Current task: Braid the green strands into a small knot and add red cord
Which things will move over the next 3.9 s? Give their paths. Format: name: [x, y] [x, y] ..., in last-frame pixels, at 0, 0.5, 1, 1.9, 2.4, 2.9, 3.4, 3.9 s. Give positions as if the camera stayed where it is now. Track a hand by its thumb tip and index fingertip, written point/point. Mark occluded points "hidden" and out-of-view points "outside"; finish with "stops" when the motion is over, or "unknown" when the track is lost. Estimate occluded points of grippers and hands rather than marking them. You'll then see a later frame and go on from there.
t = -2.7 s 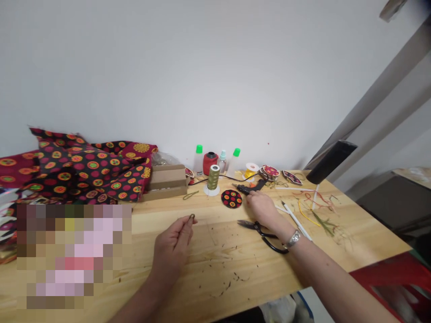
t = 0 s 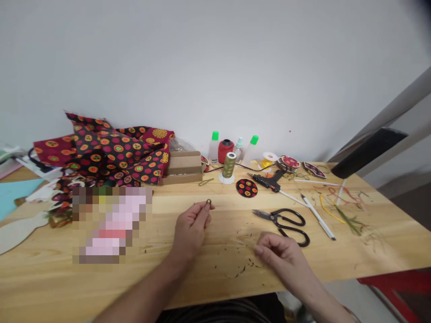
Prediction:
green braided cord: [208, 203] [229, 215] [231, 219] [234, 218] [246, 211] [242, 215] [237, 216] [237, 219]
left hand: [211, 206]/[214, 209] [231, 219]/[234, 228] [230, 224]/[236, 220] [231, 226]/[234, 237] [212, 223]/[214, 217] [243, 223]/[244, 205] [234, 224]/[241, 221] [233, 226]/[239, 223]
right hand: [254, 251]/[259, 268] [232, 219]/[229, 214] [239, 220]/[234, 219] [244, 217]/[242, 217] [256, 211]/[253, 214] [250, 218]/[246, 221] [246, 219]/[242, 219] [246, 221]/[241, 222]

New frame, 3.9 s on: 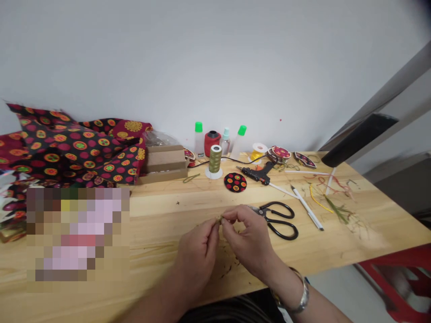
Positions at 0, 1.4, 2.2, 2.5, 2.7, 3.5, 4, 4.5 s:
white pen: [307, 208] [307, 208] [303, 197] [302, 194] [324, 187] [321, 203] stops
right hand: [230, 222]/[224, 223] [226, 223]/[221, 224] [287, 194]/[284, 198] [310, 200]/[308, 204] [325, 192]/[322, 190] [306, 160]/[302, 163] [277, 185]/[276, 190] unknown

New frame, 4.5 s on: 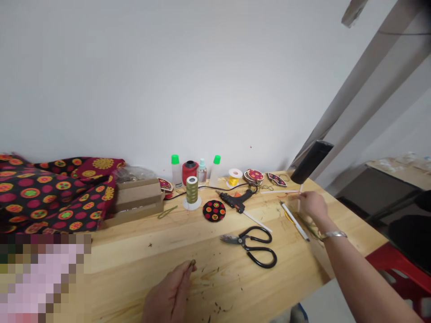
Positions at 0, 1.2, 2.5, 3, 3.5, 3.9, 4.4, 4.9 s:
green braided cord: [193, 263] [166, 248] [161, 253] [175, 259] [166, 258] [173, 262] [154, 256] [167, 267]
thin red cord: hidden [178, 249] [186, 242] [187, 257] [180, 260] [186, 260] [194, 239] [200, 243]
left hand: [188, 275]/[194, 266] [172, 252]/[180, 257] [164, 257]/[172, 260] [175, 265]/[185, 267] [169, 262]/[180, 262] [175, 267]/[183, 272] [155, 262]/[165, 263] [160, 278]/[173, 274]

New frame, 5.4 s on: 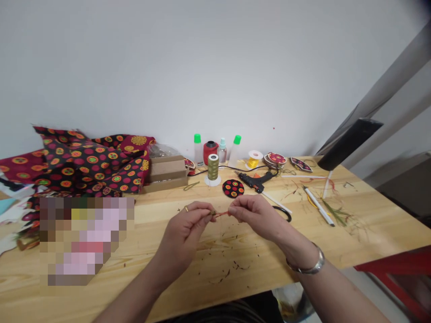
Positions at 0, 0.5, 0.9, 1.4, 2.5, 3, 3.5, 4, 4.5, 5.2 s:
green braided cord: [213, 214] [188, 204] [181, 201] [193, 205] [201, 211] [205, 215] [213, 219] [204, 212] [203, 220] [204, 230]
thin red cord: [222, 214] [214, 211] [201, 212] [211, 217] [214, 228] [224, 222] [228, 230] [210, 214] [216, 219] [217, 228]
left hand: [210, 216]/[216, 224] [191, 207]/[195, 208] [187, 206]/[191, 207] [198, 210]/[202, 212] [206, 217]/[210, 220] [209, 218]/[213, 223] [215, 222]/[219, 230] [206, 216]/[211, 221] [206, 223]/[211, 229] [206, 232]/[212, 240]
right hand: [230, 209]/[233, 218] [238, 209]/[246, 219] [251, 217]/[266, 232] [226, 214]/[224, 209] [218, 223]/[216, 207] [223, 216]/[227, 221] [221, 211]/[225, 215] [209, 238]/[199, 234] [210, 224]/[205, 222] [220, 213]/[220, 216]

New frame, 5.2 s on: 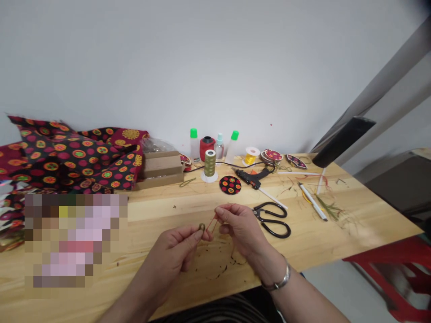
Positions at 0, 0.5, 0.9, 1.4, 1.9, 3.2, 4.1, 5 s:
green braided cord: [201, 227] [207, 222] [200, 221] [208, 229] [200, 223] [205, 228] [202, 227] [193, 217]
thin red cord: [214, 224] [212, 226] [206, 220] [208, 236] [208, 245] [204, 244] [207, 238] [203, 223]
left hand: [203, 229]/[209, 237] [209, 226]/[214, 233] [203, 225]/[208, 228] [210, 233]/[216, 237] [202, 226]/[208, 228] [205, 233]/[210, 242] [204, 230]/[207, 243] [196, 221]/[202, 218]
right hand: [217, 209]/[217, 213] [211, 215]/[212, 220] [223, 206]/[215, 205] [216, 212]/[213, 222] [213, 234]/[216, 237] [206, 226]/[207, 230] [209, 237]/[203, 238] [208, 229]/[205, 234]

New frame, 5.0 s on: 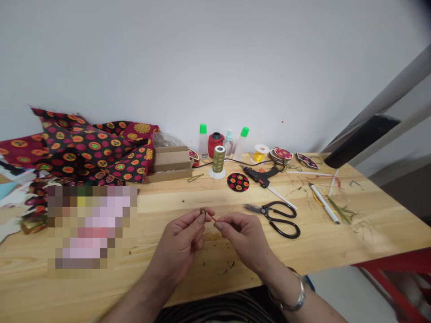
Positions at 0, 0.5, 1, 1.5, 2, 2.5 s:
thin red cord: [212, 218] [240, 237] [240, 237] [210, 221] stops
left hand: [207, 216]/[212, 213] [208, 214]/[214, 215] [208, 214]/[213, 225] [207, 215]/[210, 225] [207, 216]/[211, 224] [207, 216]/[212, 219]

